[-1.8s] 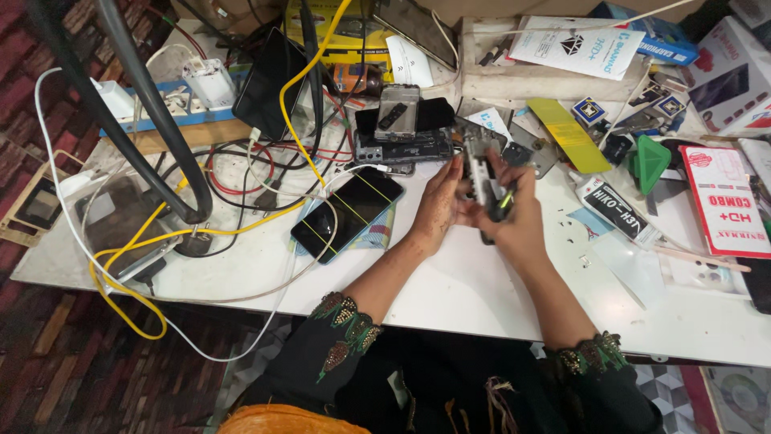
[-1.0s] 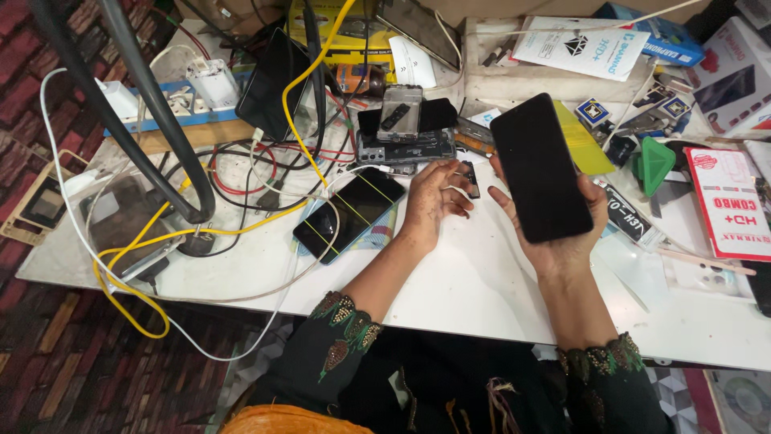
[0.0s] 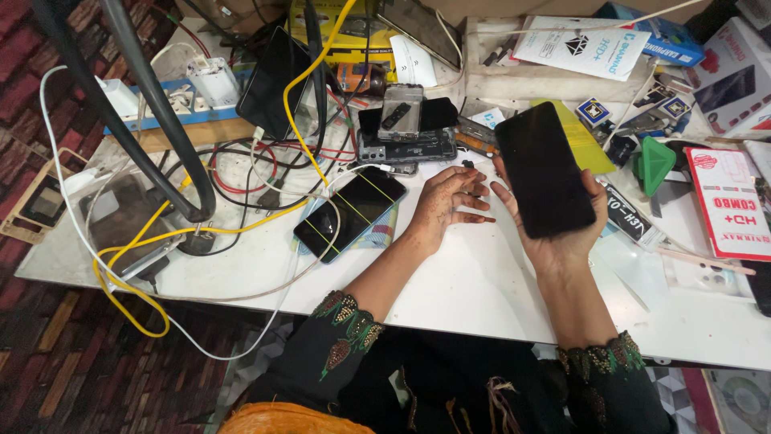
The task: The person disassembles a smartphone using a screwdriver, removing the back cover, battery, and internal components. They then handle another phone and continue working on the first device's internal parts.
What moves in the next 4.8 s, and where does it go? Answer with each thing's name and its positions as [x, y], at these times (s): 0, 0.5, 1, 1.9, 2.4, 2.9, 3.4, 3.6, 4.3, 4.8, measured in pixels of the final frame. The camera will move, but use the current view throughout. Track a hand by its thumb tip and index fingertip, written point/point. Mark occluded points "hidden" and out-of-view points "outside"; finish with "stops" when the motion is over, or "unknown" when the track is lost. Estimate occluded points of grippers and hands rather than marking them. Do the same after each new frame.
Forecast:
opened smartphone body: [545, 171] [535, 176] [535, 177] [476, 179] [477, 190] [468, 185] stops
green and black screwdriver: hidden hidden hidden [485, 212] [540, 200] [507, 210] [511, 205] [500, 209] [540, 203] [544, 205]
phone motherboard: hidden hidden hidden [479, 145] [474, 147] [465, 143] [463, 138] [464, 140] [458, 138] [466, 140]
left hand: [468, 172]/[479, 179] [469, 168]/[477, 175] [469, 168]/[477, 173] [454, 159]/[489, 166] [446, 158]/[492, 165] [454, 163]/[486, 168] [446, 158]/[479, 162] [452, 161]/[478, 165] [469, 177]/[480, 162] [482, 203]/[486, 164]
right hand: [588, 174]/[541, 137] [596, 181]/[527, 141] [591, 185]/[527, 145] [462, 215]/[492, 193] [518, 177]/[537, 182] [500, 193]/[513, 188] [495, 196]/[512, 187] [484, 195]/[505, 191] [516, 178]/[526, 189] [512, 181]/[530, 189]

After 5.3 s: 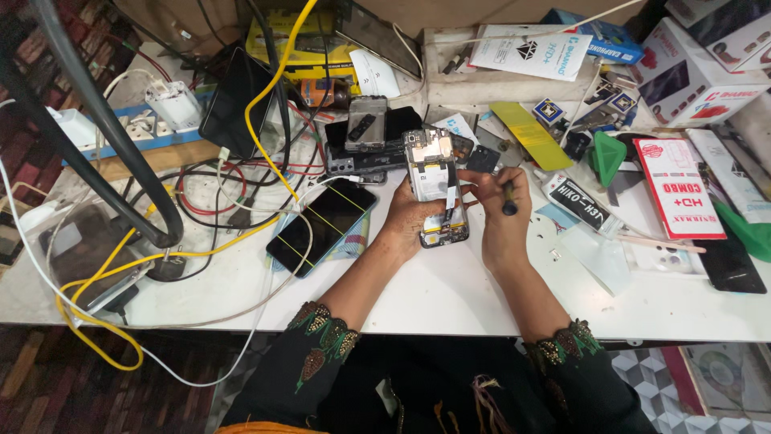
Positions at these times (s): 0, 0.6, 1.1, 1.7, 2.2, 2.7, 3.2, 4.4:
opened smartphone body: [436, 188] [438, 189] [443, 191] [447, 195] [454, 206] stops
green and black screwdriver: [508, 199] [537, 191] [536, 188] [533, 195] [520, 180] [517, 178] [525, 179] [523, 181]
white and yellow phone battery: [435, 190] [436, 194] [444, 202] [446, 205] [451, 214] stops
phone motherboard: [429, 146] [432, 145] [442, 148] [448, 153] [462, 164] stops
left hand: [453, 205]/[447, 169] [453, 201]/[452, 165] [455, 199]/[465, 171] [460, 201]/[467, 173] [468, 216]/[475, 188] stops
right hand: [487, 175]/[499, 183] [530, 172]/[519, 155] [525, 169]/[518, 164] [515, 171]/[511, 165] [494, 173]/[513, 159] [488, 188]/[511, 159] [500, 189]/[517, 158] [493, 177]/[518, 160]

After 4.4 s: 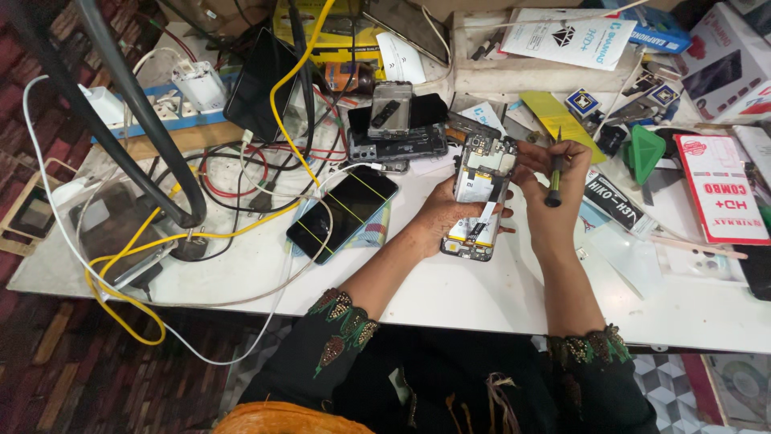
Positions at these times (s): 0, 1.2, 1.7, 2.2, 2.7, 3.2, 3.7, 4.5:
opened smartphone body: [478, 197] [460, 185] [451, 188] [453, 195] [450, 196] stops
green and black screwdriver: [555, 176] [578, 181] [567, 188] [549, 189] [535, 193] [537, 190] [556, 199] [480, 304]
white and yellow phone battery: [476, 206] [460, 196] [450, 198] stops
phone motherboard: [492, 154] [520, 160] [508, 180] [500, 194] [494, 198] stops
left hand: [494, 210]/[500, 182] [474, 192]/[477, 168] [464, 186]/[470, 175] [461, 190]/[469, 180] [459, 191]/[466, 180] [459, 187]/[466, 177] [456, 183]/[462, 173] [454, 184]/[459, 173]
right hand: [523, 170]/[552, 153] [540, 175]/[576, 158] [534, 193]/[559, 169] [521, 196]/[541, 174] [518, 193]/[532, 176] [523, 163]/[521, 162] [544, 161]/[527, 155] [463, 282]/[470, 280]

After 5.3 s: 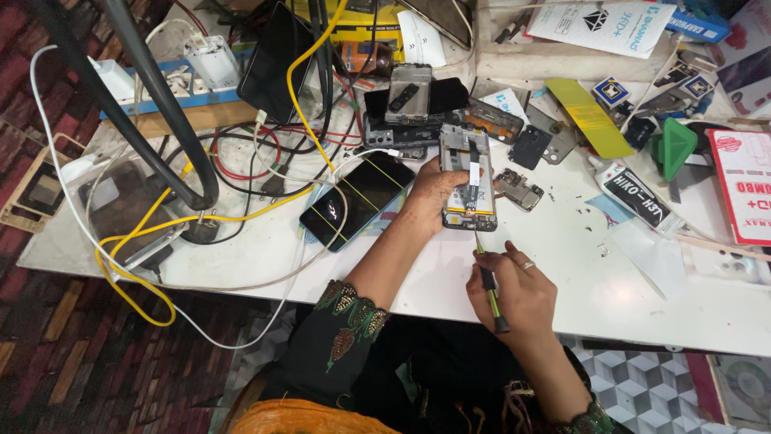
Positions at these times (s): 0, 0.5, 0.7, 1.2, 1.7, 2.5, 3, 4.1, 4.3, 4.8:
green and black screwdriver: [489, 287] [496, 282] [509, 261] [494, 245] [506, 225] [507, 200] [510, 200] [525, 172] [528, 168] [565, 146]
left hand: [477, 173]/[482, 161] [475, 171]/[480, 159] [472, 174]/[479, 160] [475, 174]/[477, 160] [472, 172]/[474, 156] [466, 172]/[471, 161] [465, 171]/[470, 159] [471, 164]/[481, 147] [471, 164]/[479, 149] [466, 154]/[476, 141]
right hand: [476, 268]/[483, 261] [484, 258]/[484, 250] [490, 246]/[491, 233] [473, 238]/[474, 228] [476, 228]/[482, 209] [475, 208]/[481, 188] [475, 208]/[482, 187] [505, 150]/[514, 144] [506, 148]/[508, 140] [531, 139]/[531, 134]

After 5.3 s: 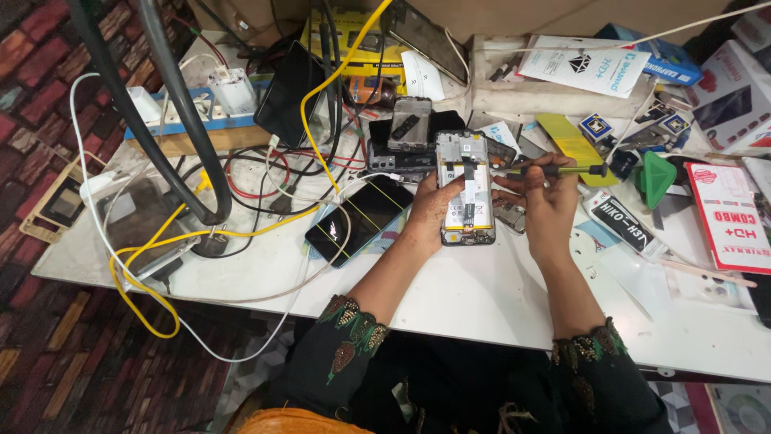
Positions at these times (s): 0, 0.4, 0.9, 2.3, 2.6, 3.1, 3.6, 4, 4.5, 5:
opened smartphone body: [465, 188] [468, 189] [472, 191] [479, 201] [478, 202] [473, 198] [475, 198] [473, 204] [473, 195] [468, 190]
green and black screwdriver: [564, 170] [565, 170] [566, 172] [547, 162] [548, 162] [544, 162] [549, 159] [577, 161] [662, 189] [656, 212]
white and yellow phone battery: [466, 197] [472, 196] [473, 199] [480, 209] [480, 209] [470, 202] [471, 199] [489, 173] [554, 174] [565, 250]
left hand: [468, 175]/[479, 166] [460, 164]/[481, 167] [467, 166]/[487, 167] [484, 179]/[491, 180] [475, 175]/[494, 181] [441, 156]/[495, 171] [451, 161]/[489, 172] [454, 157]/[492, 171] [450, 157]/[494, 171] [437, 155]/[482, 164]
right hand: [534, 167]/[537, 164] [534, 168]/[538, 164] [534, 168]/[544, 164] [523, 169]/[530, 162] [536, 161]/[529, 168] [533, 161]/[523, 165] [505, 179]/[530, 161] [537, 164]/[566, 154] [609, 173]/[640, 172] [608, 227]/[628, 215]

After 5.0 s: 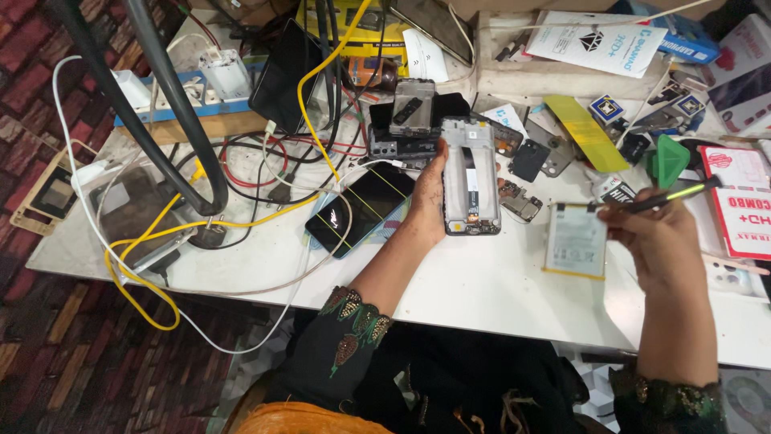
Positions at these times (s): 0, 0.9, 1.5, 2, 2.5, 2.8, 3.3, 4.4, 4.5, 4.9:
opened smartphone body: [471, 177] [462, 176] [463, 177] [467, 179] [466, 171] [465, 162] [469, 160] [467, 153] stops
green and black screwdriver: [665, 198] [587, 170] [522, 162] [551, 168] [564, 170] [577, 184] [569, 169] [576, 173] stops
white and yellow phone battery: [576, 241] [562, 256] stops
left hand: [438, 141]/[485, 150] [433, 143]/[472, 148] [459, 154]/[468, 149] [451, 166]/[462, 162] [457, 172]/[448, 142] [469, 177]/[452, 131] [479, 184]/[446, 125] [477, 194]/[429, 126] stops
right hand: [615, 214]/[636, 201] [558, 181]/[567, 176] [498, 167]/[518, 171] [533, 159]/[540, 157] [532, 170]/[539, 164] [541, 180]/[544, 172] [544, 164]/[541, 165] [554, 167]/[545, 172] [552, 168]/[545, 173] [537, 175]/[540, 171]

